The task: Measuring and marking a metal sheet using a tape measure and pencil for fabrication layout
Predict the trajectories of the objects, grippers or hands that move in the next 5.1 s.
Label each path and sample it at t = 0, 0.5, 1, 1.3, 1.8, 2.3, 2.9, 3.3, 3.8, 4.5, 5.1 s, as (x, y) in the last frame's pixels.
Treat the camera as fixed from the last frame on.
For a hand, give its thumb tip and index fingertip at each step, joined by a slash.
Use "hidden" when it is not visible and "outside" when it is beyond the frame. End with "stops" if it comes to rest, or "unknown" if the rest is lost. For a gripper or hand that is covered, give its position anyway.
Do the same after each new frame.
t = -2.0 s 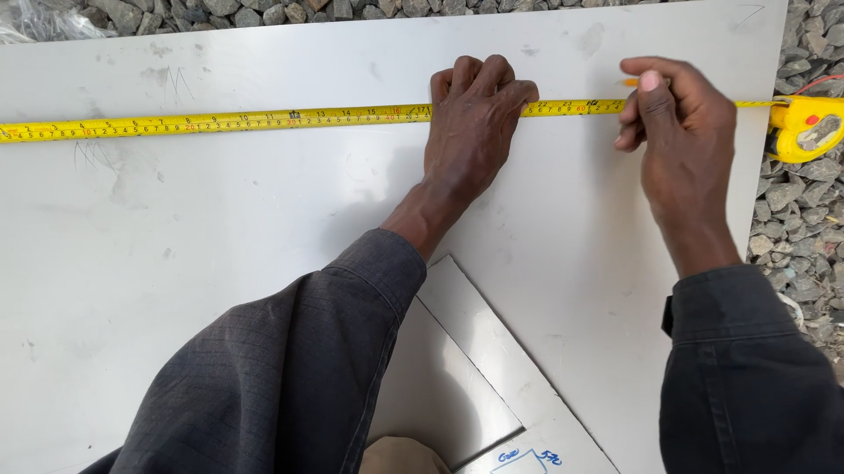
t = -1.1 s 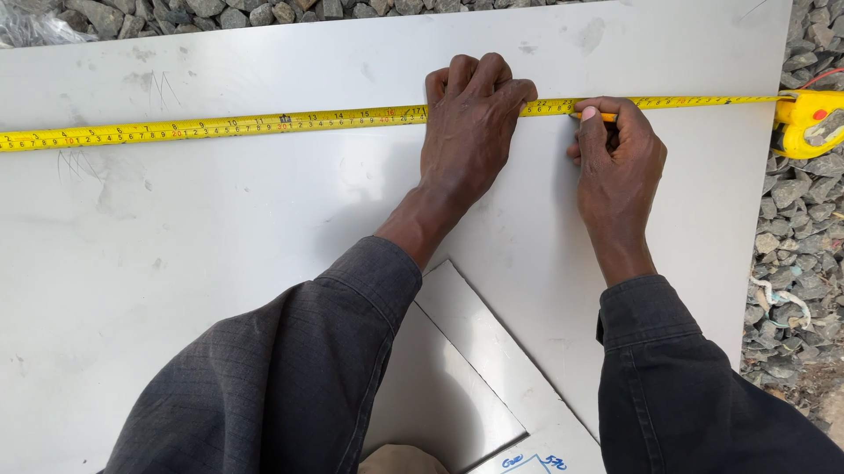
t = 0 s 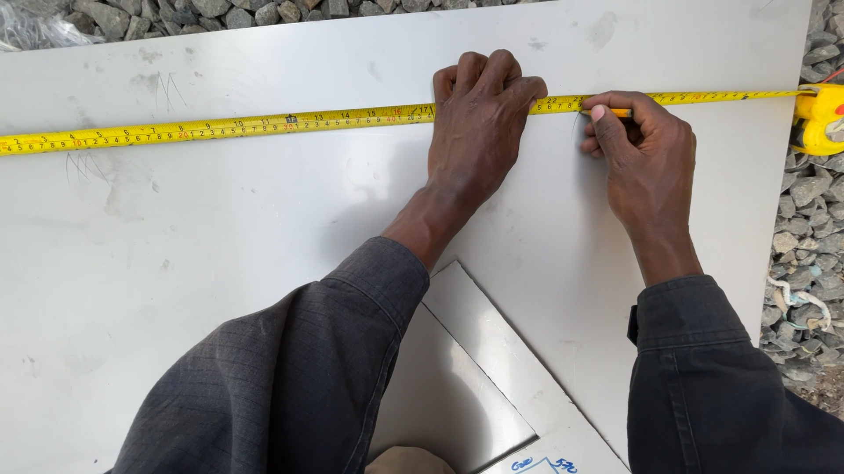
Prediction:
yellow tape measure: (820, 120) (819, 120) (826, 117) (826, 118) (826, 118) (827, 117) (823, 115) (832, 114) (833, 111) outside (672, 284)
short orange pencil: (612, 112) (626, 113) (631, 127) (630, 126) (632, 126) (623, 115) (619, 114) (626, 108) (638, 108) outside (723, 262)
left hand: (516, 95)/(536, 101) (516, 97)/(535, 103) (522, 95)/(541, 98) (525, 95)/(543, 99) (519, 97)/(547, 98) (519, 98)/(546, 100) (516, 98)/(544, 99) (520, 94)/(540, 100) (521, 94)/(540, 100) (526, 98)/(543, 103) (446, 172)/(450, 175)
right hand: (602, 109)/(583, 109) (614, 113)/(598, 111) (622, 122)/(605, 115) (622, 123)/(605, 114) (621, 121)/(606, 112) (617, 110)/(598, 113) (610, 110)/(595, 113) (617, 103)/(597, 109) (625, 115)/(609, 130) (801, 111)/outside (644, 270)/(714, 244)

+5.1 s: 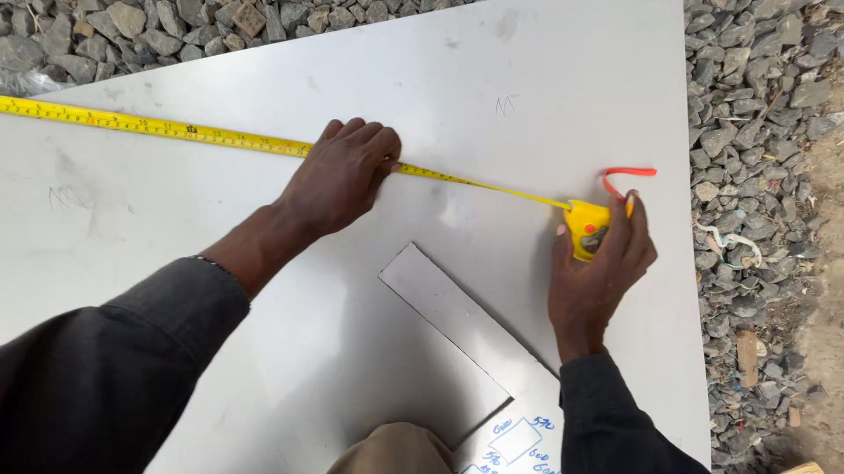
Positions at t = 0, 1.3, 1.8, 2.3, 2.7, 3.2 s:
yellow tape measure: (588, 229) (460, 278) (364, 368) (392, 420) outside outside
short orange pencil: (629, 205) (530, 393) outside outside outside outside
metal offcut with blue sketches: (521, 395) (520, 459) outside hidden hidden hidden
left hand: (387, 160)/(391, 162) (274, 264)/(287, 272) (232, 397)/(247, 385) (273, 432)/(289, 421) outside outside
right hand: (570, 224)/(618, 191) (495, 404)/(520, 381) outside unknown

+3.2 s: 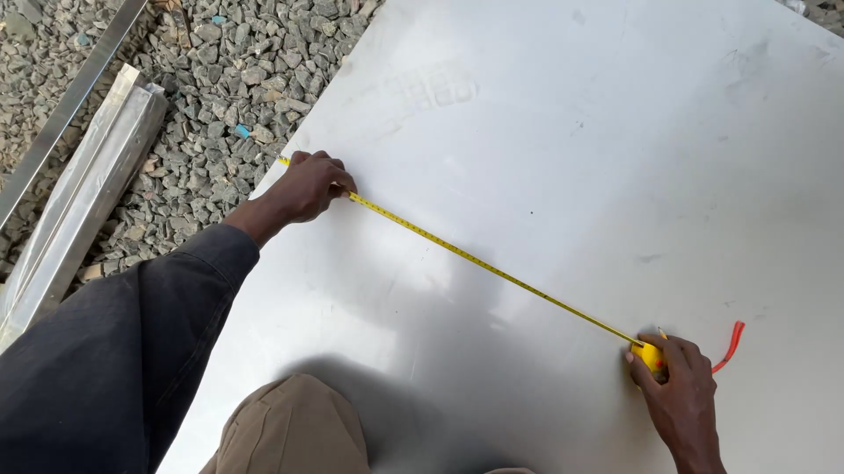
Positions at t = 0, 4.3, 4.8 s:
yellow tape measure: (649, 357) (367, 170) (365, 174)
left hand: (338, 186)/(352, 196) (287, 109)/(294, 115) (288, 112)/(296, 116)

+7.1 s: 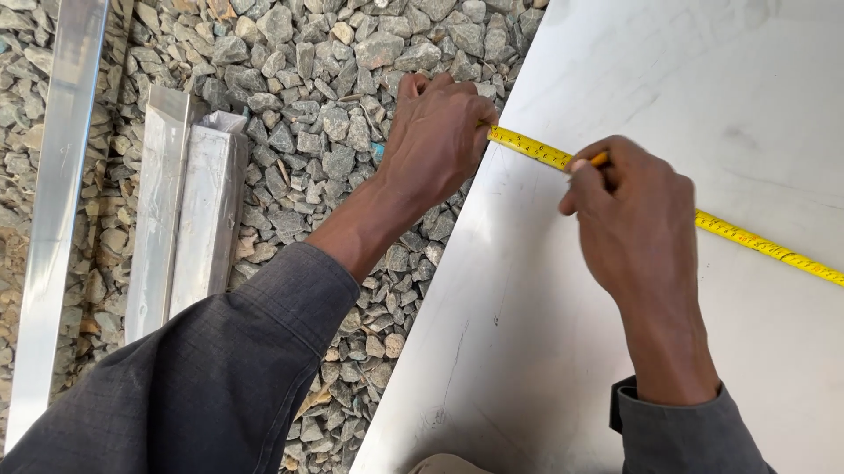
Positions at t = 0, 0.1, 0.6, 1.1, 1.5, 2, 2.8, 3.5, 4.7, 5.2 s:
yellow tape measure: (705, 221) (598, 171) (626, 185) (784, 243) (776, 250) (768, 255) (736, 242) (769, 254) (812, 264) (811, 263)
short orange pencil: (597, 159) (641, 167) (668, 191) (703, 183) outside outside outside outside outside outside
left hand: (480, 112)/(482, 142) (483, 115)/(486, 140) (495, 124)/(501, 135) (498, 129)/(507, 131) (512, 137)/(511, 137) (464, 127)/(454, 126) (518, 154)/(524, 153) (788, 243)/(817, 244) outside outside
right hand: (584, 172)/(566, 184) (628, 183)/(614, 158) (641, 190)/(639, 185) (654, 198)/(675, 182) outside outside outside outside outside outside

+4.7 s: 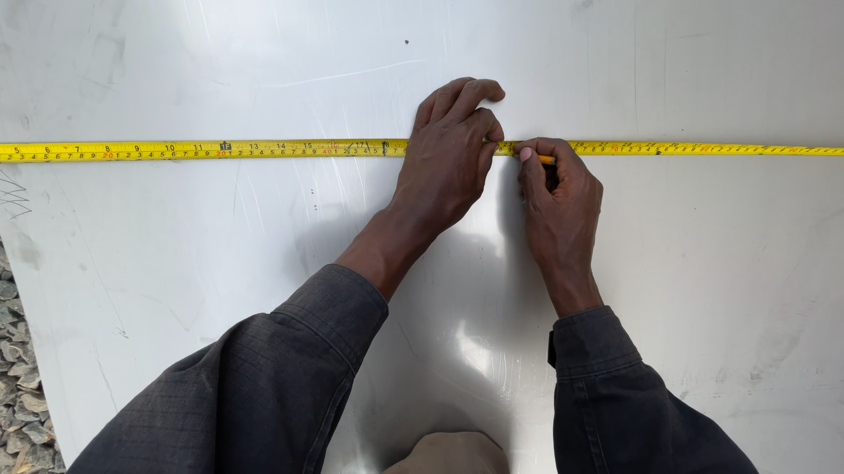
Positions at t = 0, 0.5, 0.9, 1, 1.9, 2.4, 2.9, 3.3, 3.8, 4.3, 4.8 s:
short orange pencil: (542, 159) (535, 160) (541, 155) (545, 154) (571, 187) (569, 188) (556, 159) (547, 161) (554, 153) (546, 169) (560, 156)
right hand: (527, 150)/(517, 159) (521, 150)/(510, 158) (532, 143)/(517, 153) (527, 145)/(513, 154) (554, 178)/(540, 179) (555, 177)/(540, 178) (544, 155)/(529, 155) (535, 155)/(522, 156) (541, 148)/(524, 153) (543, 158)/(539, 176) (548, 151)/(536, 156)

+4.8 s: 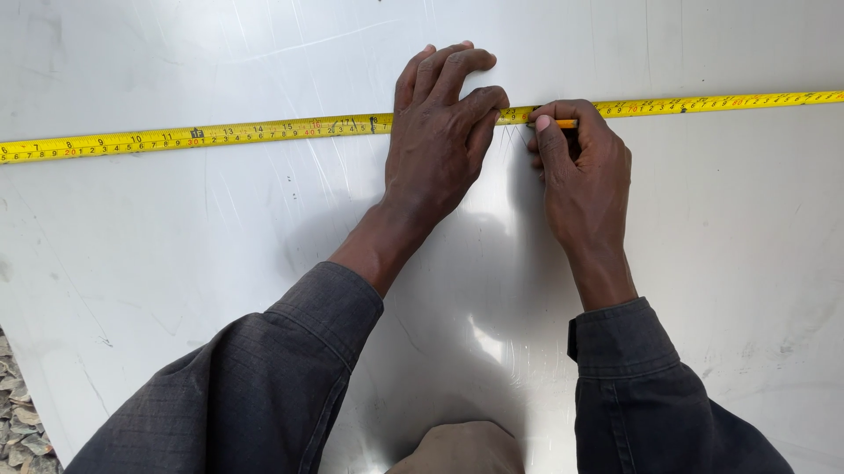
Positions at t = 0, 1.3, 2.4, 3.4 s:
yellow tape measure: (380, 124) (377, 129) (386, 123) outside
short orange pencil: (561, 124) (557, 167) (587, 151) (524, 145)
left hand: (492, 104)/(496, 119) (490, 106)/(496, 118) (501, 106)/(509, 112) (483, 99)/(486, 96)
right hand: (546, 119)/(534, 125) (561, 168)/(550, 186) (581, 146)/(569, 139) (524, 137)/(518, 122)

